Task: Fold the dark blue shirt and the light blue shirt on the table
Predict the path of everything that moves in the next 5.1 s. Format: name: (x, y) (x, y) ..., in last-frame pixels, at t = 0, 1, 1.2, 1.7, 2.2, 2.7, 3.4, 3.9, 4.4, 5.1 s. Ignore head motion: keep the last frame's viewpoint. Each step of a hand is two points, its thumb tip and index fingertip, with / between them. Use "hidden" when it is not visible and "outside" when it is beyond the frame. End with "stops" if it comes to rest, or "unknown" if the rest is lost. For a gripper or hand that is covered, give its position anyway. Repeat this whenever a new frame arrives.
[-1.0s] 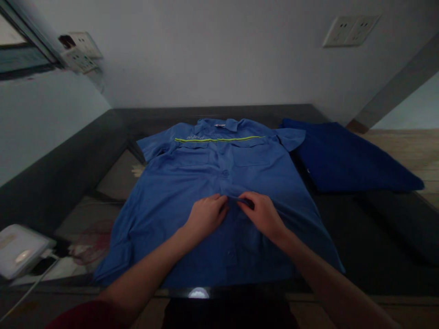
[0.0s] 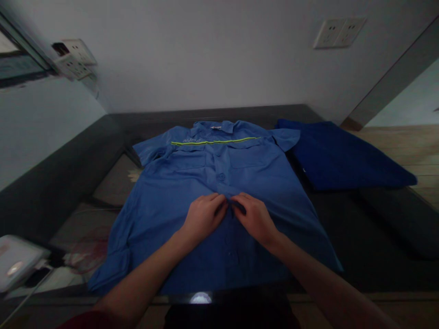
right hand: (234, 205)/(226, 202) (231, 203)/(227, 203) (231, 204)/(228, 204) (230, 205)/(229, 206) (229, 204)/(229, 209) (229, 204)/(226, 204) (229, 201)/(228, 201) (230, 199)/(230, 204) (231, 196)/(234, 203) (231, 195)/(236, 203)

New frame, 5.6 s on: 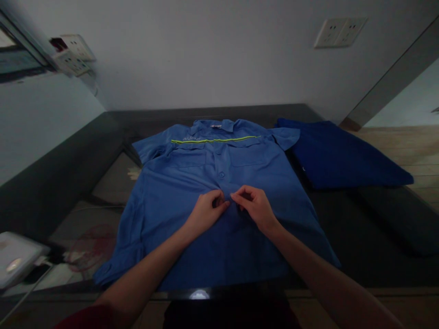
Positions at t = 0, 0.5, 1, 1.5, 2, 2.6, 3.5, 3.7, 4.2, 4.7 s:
left hand: (229, 202)/(220, 208) (226, 197)/(222, 206) (227, 201)/(224, 209) (223, 196)/(223, 202) (219, 196)/(220, 201) (240, 246)/(238, 239) (239, 223)/(233, 231) (239, 217)/(235, 226) (236, 221)/(234, 228) (234, 219)/(233, 225)
right hand: (230, 194)/(235, 201) (233, 194)/(236, 197) (230, 195)/(236, 198) (221, 247)/(229, 234) (234, 245)/(236, 244) (249, 204)/(250, 206) (245, 221)/(243, 220) (246, 216)/(244, 219) (246, 215)/(237, 215) (246, 219)/(236, 216)

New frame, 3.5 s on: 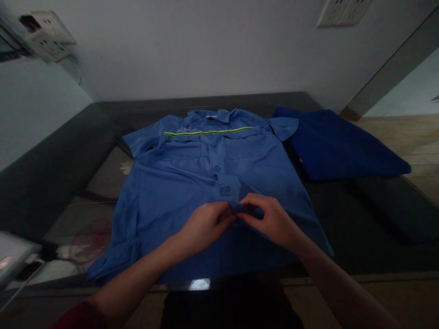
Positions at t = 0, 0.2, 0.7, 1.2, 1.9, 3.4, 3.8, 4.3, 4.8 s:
left hand: (233, 216)/(227, 224) (233, 211)/(229, 220) (230, 215)/(229, 221) (229, 212)/(227, 219) (225, 211)/(226, 217) (230, 212)/(235, 216) (229, 210)/(232, 216) (231, 211)/(226, 220) (230, 211)/(225, 223)

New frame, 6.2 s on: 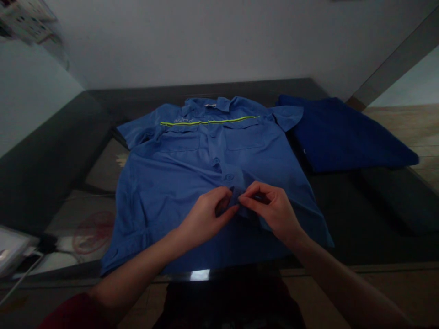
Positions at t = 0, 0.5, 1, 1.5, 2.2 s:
left hand: (235, 206)/(228, 210) (234, 205)/(228, 210) (233, 200)/(230, 209) (233, 200)/(231, 208) (179, 241)/(186, 232)
right hand: (238, 198)/(244, 201) (236, 198)/(241, 203) (242, 194)/(244, 189) (239, 198)/(242, 192) (308, 232)/(306, 221)

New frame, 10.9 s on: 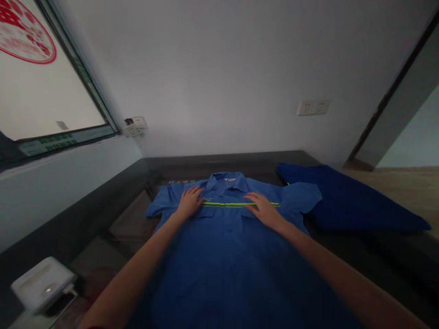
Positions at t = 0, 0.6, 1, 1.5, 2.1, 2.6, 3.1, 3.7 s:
light blue shirt with yellow stripe: (231, 253) (231, 250) (228, 244) stops
left hand: (203, 199)/(204, 191) (202, 199)/(202, 191) (206, 177)/(207, 173) (214, 175)/(214, 175) stops
right hand: (246, 206)/(244, 199) (245, 212)/(243, 203) (241, 178)/(240, 179) (240, 174)/(240, 170) (246, 172)/(242, 171) (246, 174)/(244, 172) (247, 172)/(245, 172) (243, 173)/(242, 171)

